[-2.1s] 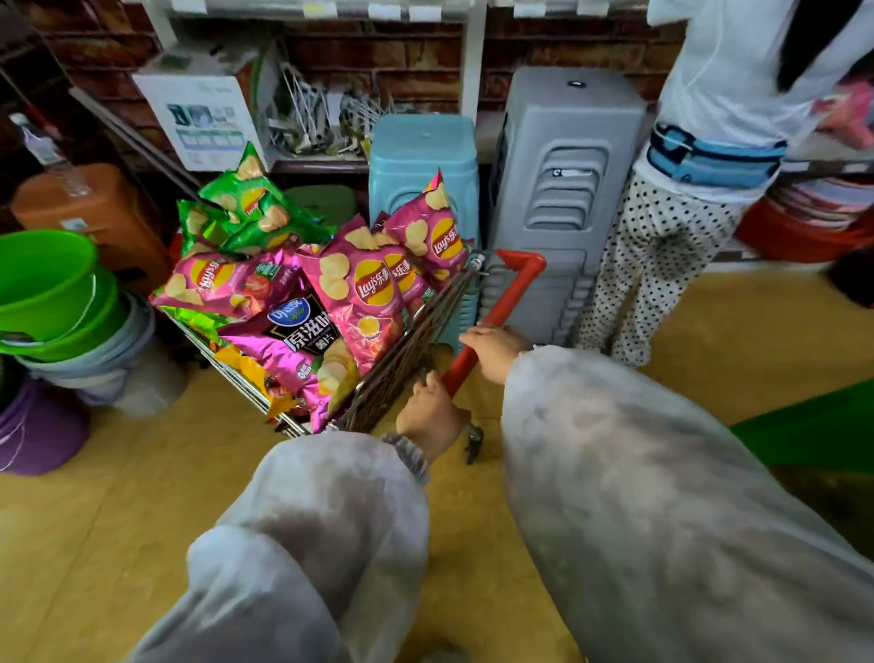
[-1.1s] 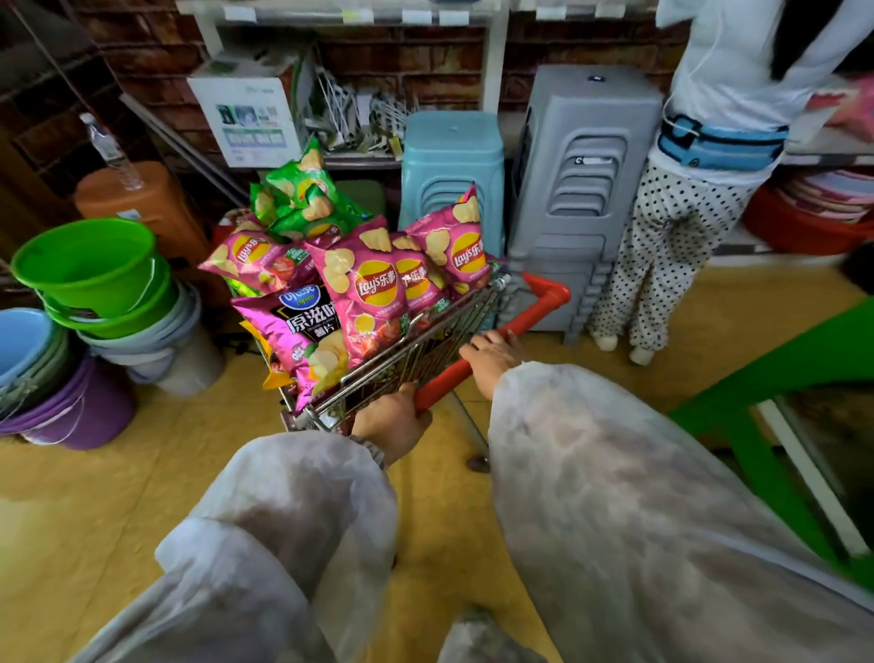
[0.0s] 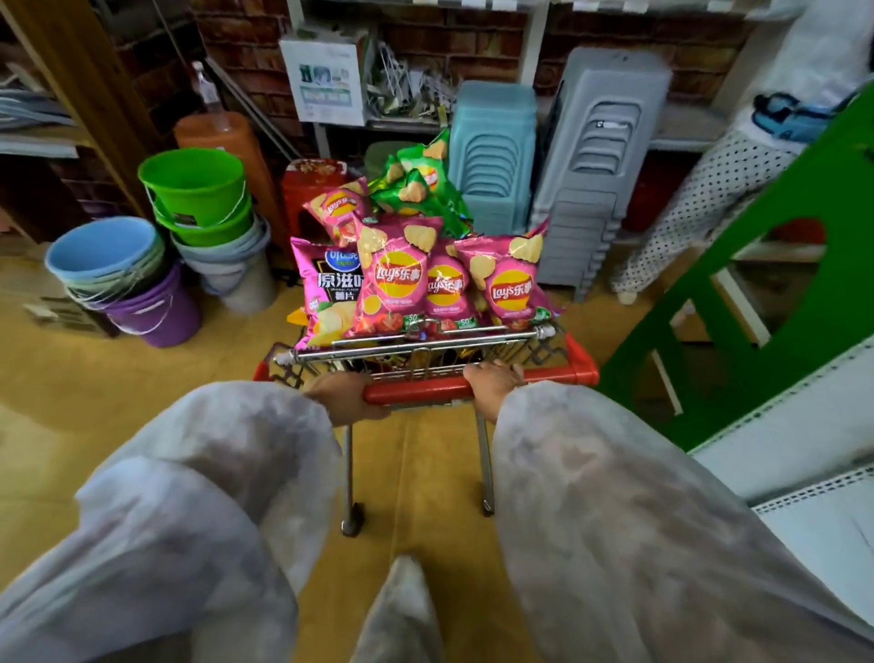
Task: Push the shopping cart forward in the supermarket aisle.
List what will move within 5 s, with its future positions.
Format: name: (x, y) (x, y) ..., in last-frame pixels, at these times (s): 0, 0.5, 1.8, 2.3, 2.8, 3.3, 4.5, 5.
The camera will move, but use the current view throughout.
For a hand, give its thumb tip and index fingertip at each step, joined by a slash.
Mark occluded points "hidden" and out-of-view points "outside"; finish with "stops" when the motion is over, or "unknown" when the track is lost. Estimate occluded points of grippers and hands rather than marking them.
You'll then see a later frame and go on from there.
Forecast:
shopping cart with red handle: (417, 349) (408, 509) hidden hidden hidden hidden hidden hidden
left hand: (393, 415)/(389, 386) (361, 623)/(351, 575) unknown
right hand: (481, 395)/(469, 377) (482, 585)/(470, 554) unknown

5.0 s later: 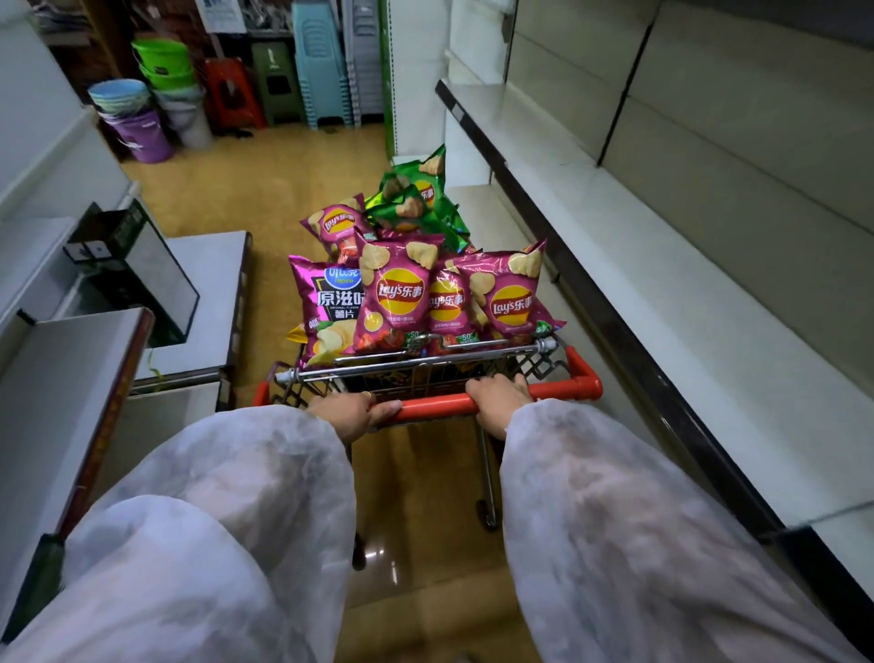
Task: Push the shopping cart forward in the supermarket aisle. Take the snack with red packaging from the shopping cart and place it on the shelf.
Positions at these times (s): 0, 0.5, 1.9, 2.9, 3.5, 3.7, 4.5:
shopping cart with red handle: (423, 358) outside hidden hidden hidden hidden hidden
left hand: (400, 406)/(372, 416) (418, 530)/(385, 528) outside unknown
right hand: (484, 408)/(468, 395) (525, 532)/(504, 522) outside unknown

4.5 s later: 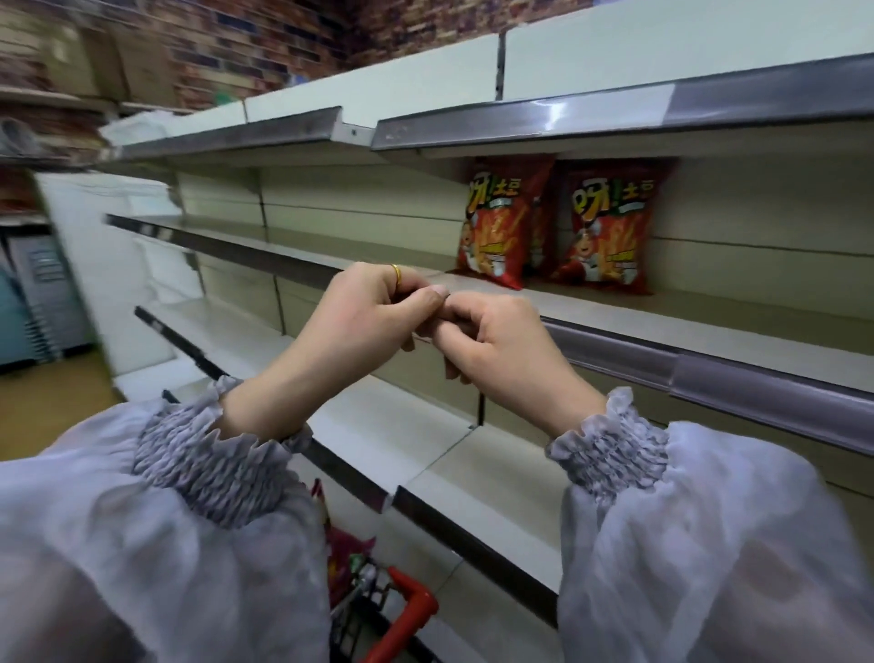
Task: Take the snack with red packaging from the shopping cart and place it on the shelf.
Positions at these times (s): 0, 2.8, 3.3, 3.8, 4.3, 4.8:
red potato snack bag: (498, 223) (664, 234) (669, 234) (667, 236) (667, 239) (691, 243)
red potato snack bag: (539, 226) (539, 226) (539, 226) (524, 213) (523, 215) (583, 228)
red potato snack bag: (609, 226) (729, 227) hidden hidden hidden hidden
left hand: (442, 288)/(447, 321) (683, 229)/(601, 217) (659, 277)/(628, 246) (525, 216)/(495, 211) (531, 206)/(528, 218) (587, 225)/(587, 227)
right hand: (435, 322)/(430, 340) (737, 202)/(734, 217) (673, 212)/(678, 202) (679, 212)/(684, 214) (682, 210)/(689, 215) (680, 211)/(693, 218)

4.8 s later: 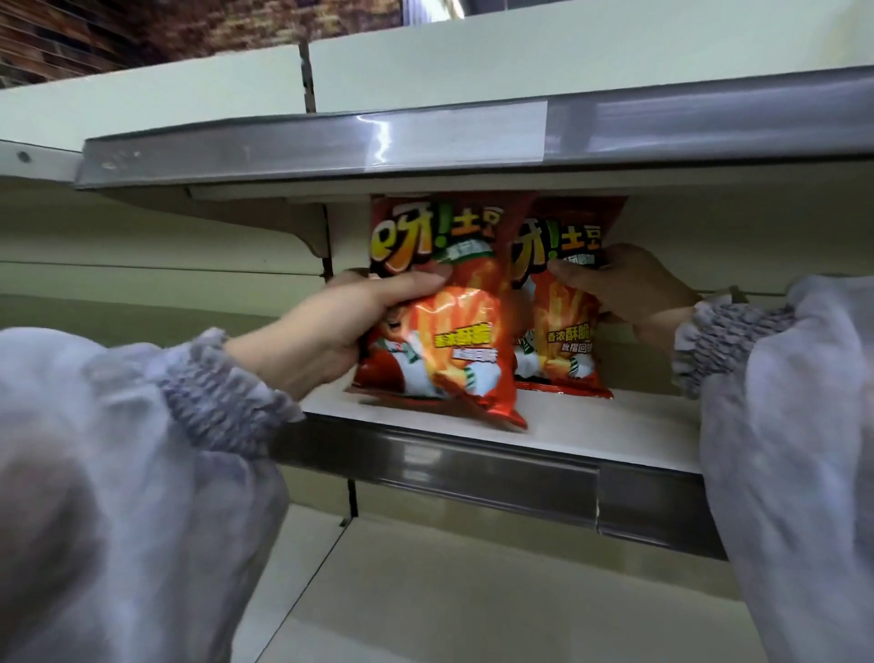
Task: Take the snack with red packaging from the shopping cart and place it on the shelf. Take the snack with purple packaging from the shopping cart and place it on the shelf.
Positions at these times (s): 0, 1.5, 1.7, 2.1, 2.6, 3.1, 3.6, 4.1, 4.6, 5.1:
red potato snack bag: (445, 306) (569, 316) (576, 316) (576, 316) hidden hidden hidden hidden hidden hidden
left hand: (447, 292)/(445, 289) (581, 300)/(532, 265) (559, 261)/(478, 263) (316, 450)/(321, 465) unknown
right hand: (545, 261)/(558, 269) (602, 239)/(614, 230) (639, 242)/(659, 231) (422, 419)/(414, 442) outside unknown

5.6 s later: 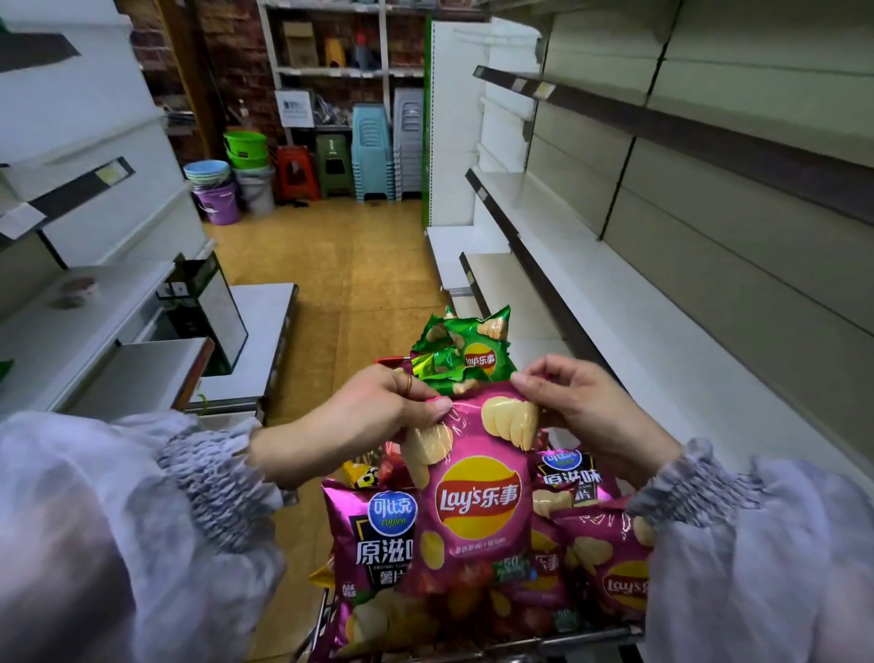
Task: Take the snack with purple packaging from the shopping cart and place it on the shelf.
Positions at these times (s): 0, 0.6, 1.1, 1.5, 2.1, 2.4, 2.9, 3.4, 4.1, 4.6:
purple-pink Lay's chip bag: (477, 492) (483, 451) (489, 412) (483, 417) (463, 442) (423, 430) (431, 466) (441, 548) (431, 497) (441, 482)
left hand: (452, 405)/(458, 412) (437, 340)/(434, 358) (512, 406)/(494, 368) (529, 423)/(505, 367) (516, 447)/(497, 404) (475, 436)/(456, 395) (475, 470)/(465, 437) (485, 548)/(463, 506) (467, 536)/(408, 517) outside
right hand: (505, 382)/(512, 390) (522, 328)/(529, 345) (548, 297)/(555, 312) (582, 323)/(587, 338) (549, 380)/(551, 364) (544, 386)/(534, 392) (510, 507)/(508, 471) (526, 485)/(530, 482) (532, 538)/(519, 515) outside

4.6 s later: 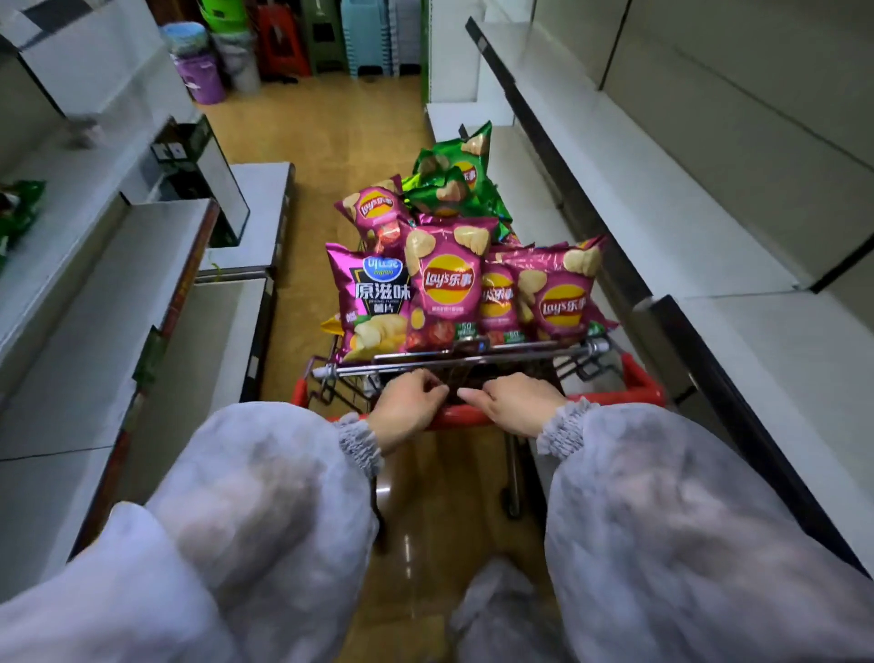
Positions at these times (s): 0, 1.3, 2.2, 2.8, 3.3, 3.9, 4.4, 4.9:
shopping cart with red handle: (462, 358) (501, 623) outside hidden hidden hidden hidden hidden
left hand: (447, 383)/(442, 384) outside unknown
right hand: (459, 390)/(490, 416) outside unknown

